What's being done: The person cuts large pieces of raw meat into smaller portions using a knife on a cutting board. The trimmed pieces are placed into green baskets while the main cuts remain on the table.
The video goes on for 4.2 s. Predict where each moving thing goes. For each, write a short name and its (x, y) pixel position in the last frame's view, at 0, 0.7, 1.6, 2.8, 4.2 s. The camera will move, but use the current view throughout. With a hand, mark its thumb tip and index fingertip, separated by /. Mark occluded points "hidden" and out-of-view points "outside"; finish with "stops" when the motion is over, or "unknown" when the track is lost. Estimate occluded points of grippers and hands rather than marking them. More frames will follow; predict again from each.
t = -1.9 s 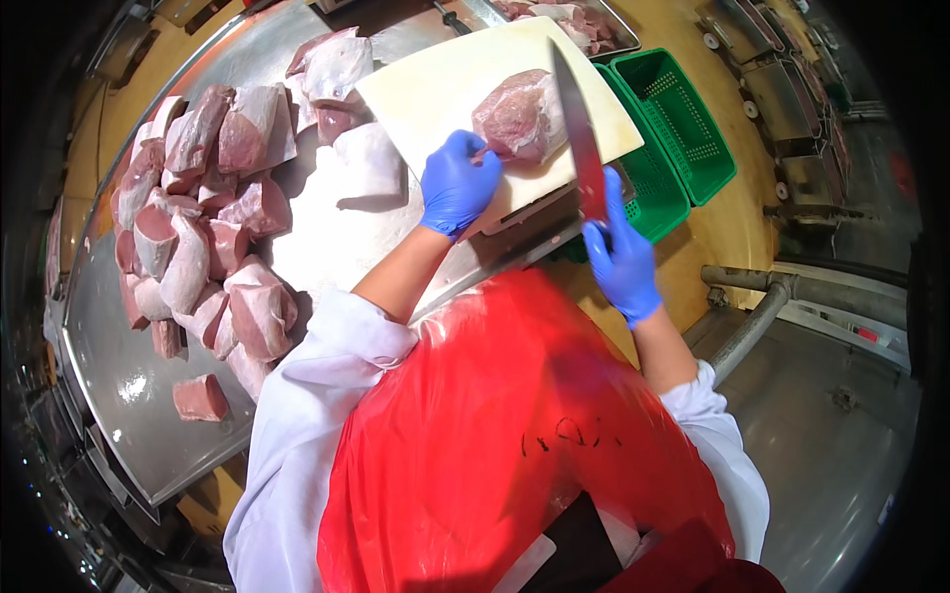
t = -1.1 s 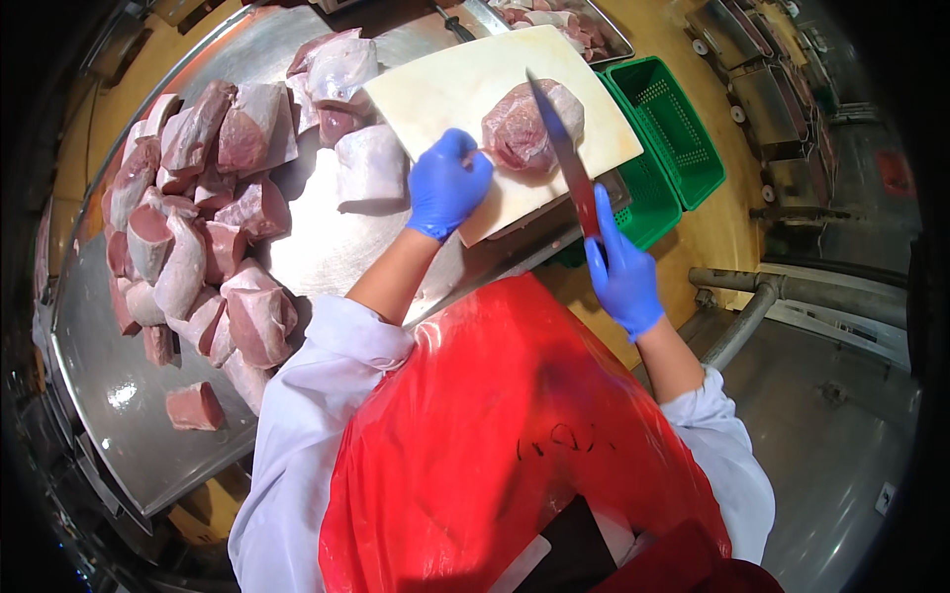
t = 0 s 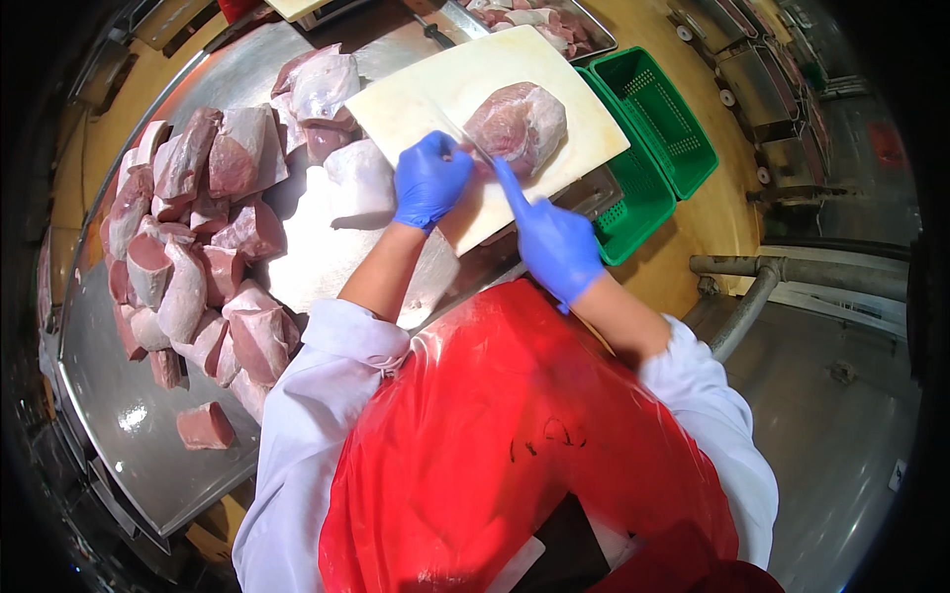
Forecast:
large knife with black handle: (475, 145) (477, 82) (467, 99) (703, 214) (672, 171)
round pink chunk of meat: (517, 129) (525, 117) (523, 122) (586, 137) hidden
small pink meat trimming: hidden (450, 144) (467, 139) outside hidden
left hand: (461, 152)/(451, 156) (449, 147)/(441, 145) (467, 146)/(455, 145) outside (435, 9)/outside
right hand: (533, 224)/(506, 161) (496, 154)/(500, 90) (498, 172)/(491, 109) (699, 254)/(715, 217) (679, 211)/(686, 170)

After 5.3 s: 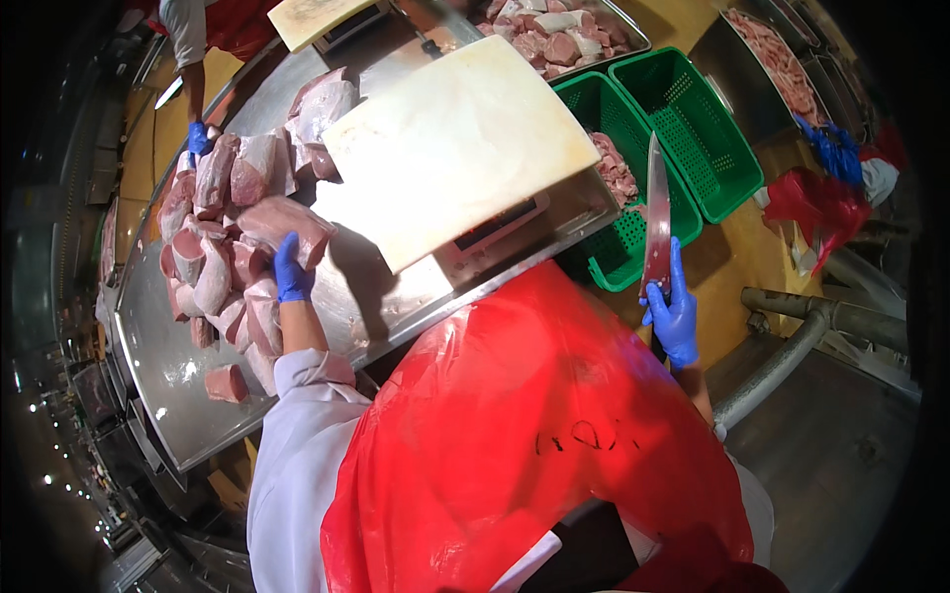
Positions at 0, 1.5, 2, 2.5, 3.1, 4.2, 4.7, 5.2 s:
large knife with black handle: (658, 237) (478, 181) (486, 196) (514, 147) (447, 192) (483, 234) (453, 105) (466, 208)
meat chunk with smooth white fat: (285, 228) (490, 148) (485, 147) (461, 154) (461, 154) (472, 153) (493, 135) (476, 149)
small fatty meat trimming: hidden hidden (431, 194) (328, 174) hidden hidden hidden hidden
left hand: (289, 235)/(293, 223) (455, 195)/(450, 199) (435, 201)/(432, 208) (325, 175)/(326, 165) (363, 144)/(364, 148) (460, 133)/(446, 131) (446, 142)/(444, 139) (432, 144)/(432, 142)
right hand: (652, 287)/(675, 241) (548, 220)/(508, 183) (570, 224)/(514, 194) (551, 217)/(544, 151) (465, 259)/(467, 194) (488, 310)/(503, 234) (445, 147)/(476, 103) (501, 292)/(491, 224)

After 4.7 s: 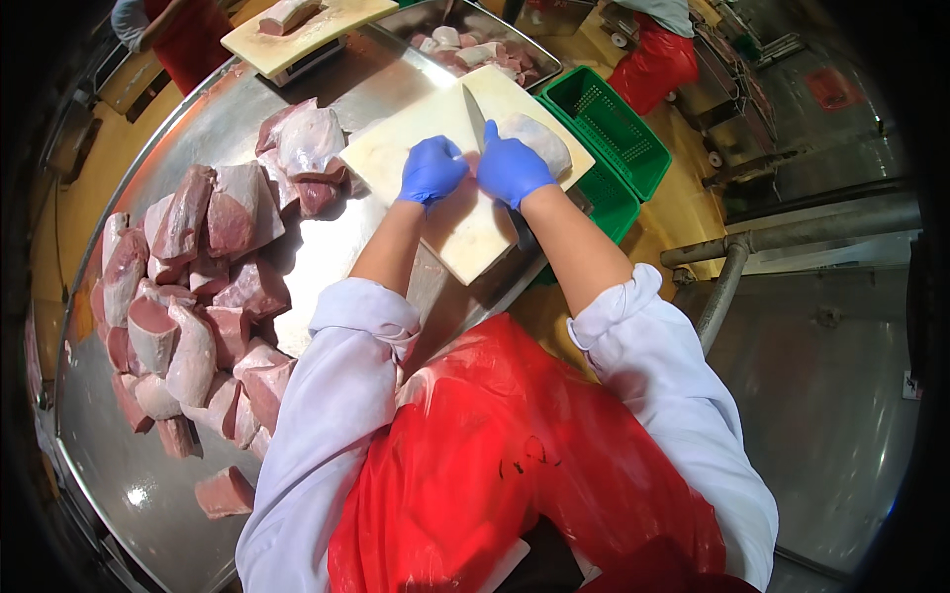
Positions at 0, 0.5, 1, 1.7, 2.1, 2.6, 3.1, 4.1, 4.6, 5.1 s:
large knife with black handle: (478, 125) (514, 213) (524, 197) (585, 274) (624, 203) (594, 156) (642, 119) (520, 117) (461, 112) (542, 205)
meat chunk with smooth white fat: (531, 147) (522, 159) (535, 162) (535, 162) (535, 162) (535, 162) (535, 162) (495, 140) (519, 141) (519, 141)
flat pink meat slice: (469, 163) (470, 175) (466, 176) (402, 128) (355, 106) (313, 552) hidden hidden hidden hidden
left hand: (460, 161)/(452, 161) (449, 164)/(444, 163) (436, 166)/(430, 164) (397, 123)/(392, 118) (264, 145)/(285, 87) (308, 568)/(302, 554) (580, 189)/(566, 188) (442, 123)/(424, 114) (419, 179)/(384, 165) (418, 175)/(391, 162)
right hand: (478, 162)/(494, 123) (563, 277)/(542, 222) (545, 256)/(546, 196) (606, 319)/(607, 270) (624, 248)/(638, 204) (612, 196)/(606, 152) (645, 154)/(648, 115) (518, 130)/(512, 118) (486, 153)/(475, 99) (597, 250)/(569, 204)

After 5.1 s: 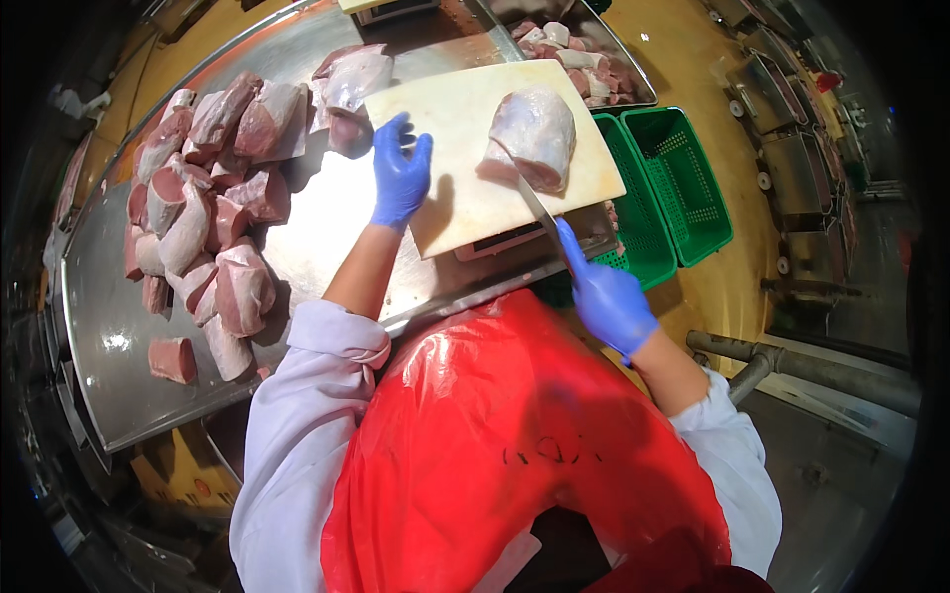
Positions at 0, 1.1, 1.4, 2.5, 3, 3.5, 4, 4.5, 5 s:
large knife with black handle: (540, 212) (596, 243) (669, 255) (591, 97) (560, 116) (576, 173) (604, 202) (491, 151) (613, 213)
small pink meat trimming: (494, 172) (497, 162) (381, 126) hidden hidden hidden hidden hidden hidden
small pink meat trimming: hidden hidden hidden hidden hidden hidden (531, 187) (527, 188) (368, 226)
left hand: (429, 139)/(410, 120) (471, 147)/(452, 123) (417, 133)/(408, 117) (475, 166)/(441, 164) (410, 154)/(399, 144) (378, 226)/(369, 218) (440, 206)/(427, 190) (521, 204)/(524, 194) (374, 239)/(359, 230)
right hand: (582, 283)/(570, 221) (646, 297)/(623, 250) (668, 307)/(684, 263) (590, 126)/(596, 83) (561, 156)/(569, 108) (621, 184)/(586, 166) (650, 221)/(624, 193) (556, 183)/(528, 150) (659, 240)/(639, 206)

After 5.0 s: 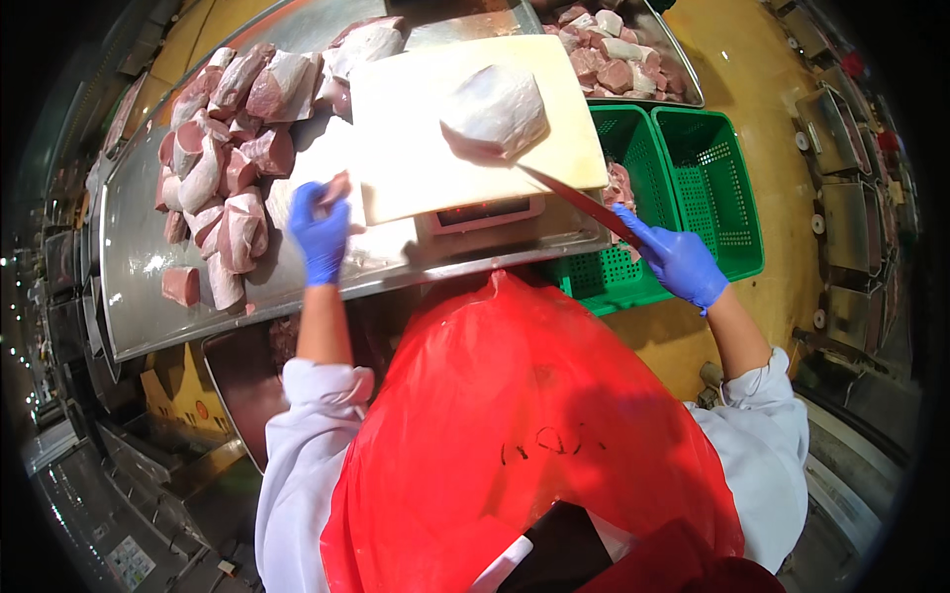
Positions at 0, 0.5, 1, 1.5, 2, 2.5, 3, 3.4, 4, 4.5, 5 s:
large knife with black handle: (591, 206) (496, 118) (471, 125) (588, 207) (443, 117) (620, 240) (669, 225) (687, 305) (506, 139) (423, 141) (524, 149)
thin pink meat slice: hidden hidden hidden hidden (454, 138) (253, 246) hidden hidden hidden hidden hidden
left hand: (340, 202)/(326, 193) (239, 324)/(219, 329) (321, 182)/(300, 160) (468, 129)/(444, 133) (451, 133)/(437, 135) (243, 252)/(241, 257) (452, 124)/(424, 80) (486, 126)/(470, 69) (333, 121)/(316, 100) (291, 197)/(276, 183) (328, 194)/(314, 178)
right hand: (644, 247)/(621, 202) (523, 170)/(522, 109) (520, 186)/(493, 132) (602, 270)/(609, 210) (495, 170)/(471, 119) (630, 313)/(644, 260) (654, 277)/(687, 236) (662, 339)/(698, 313) (566, 197)/(546, 148) (486, 161)/(440, 130) (609, 189)/(554, 152)

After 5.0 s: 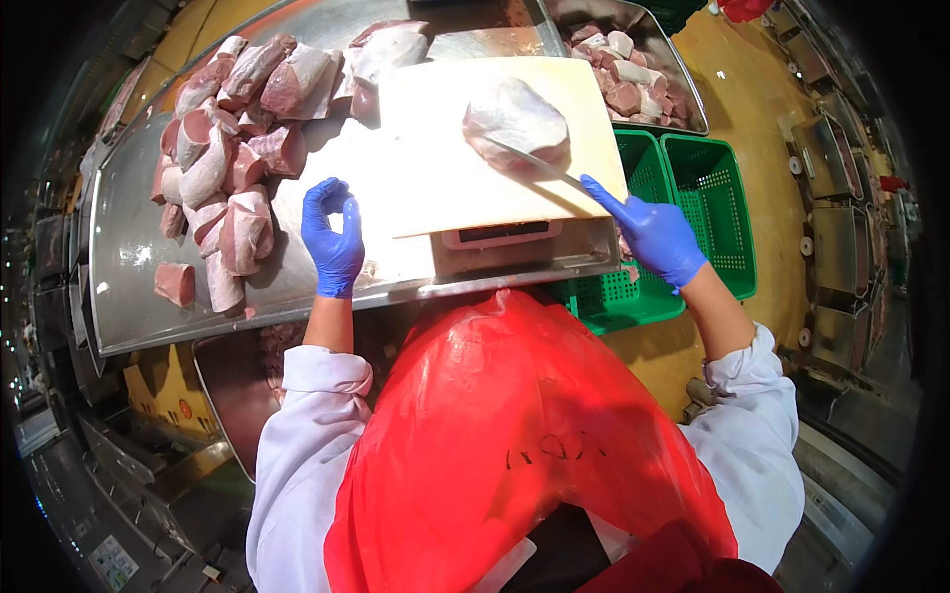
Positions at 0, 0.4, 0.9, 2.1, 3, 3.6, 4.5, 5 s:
large knife with black handle: (557, 173) (474, 144) (544, 108) (503, 177) (583, 271) (673, 310) (634, 273) (638, 327)
meat chunk with smooth white fat: (517, 129) (517, 129) (505, 125) (508, 118) (506, 116) (556, 50) hidden hidden
thin strip of meat: hidden hidden (483, 146) (454, 139) (501, 25) hidden hidden hidden
left hand: (352, 201)/(338, 183) (357, 214)/(346, 197) (481, 148)/(467, 148) (434, 137)/(432, 140) (484, 34)/(481, 30) (551, 61)/(518, 26) (427, 72)/(383, 37) (383, 49)/(389, 26)
right hand: (632, 219)/(588, 180) (550, 182)/(499, 143) (567, 166)/(566, 107) (535, 257)/(532, 183) (576, 336)/(603, 283) (652, 349)/(684, 318) (607, 323)/(649, 287) (606, 374)/(648, 346)

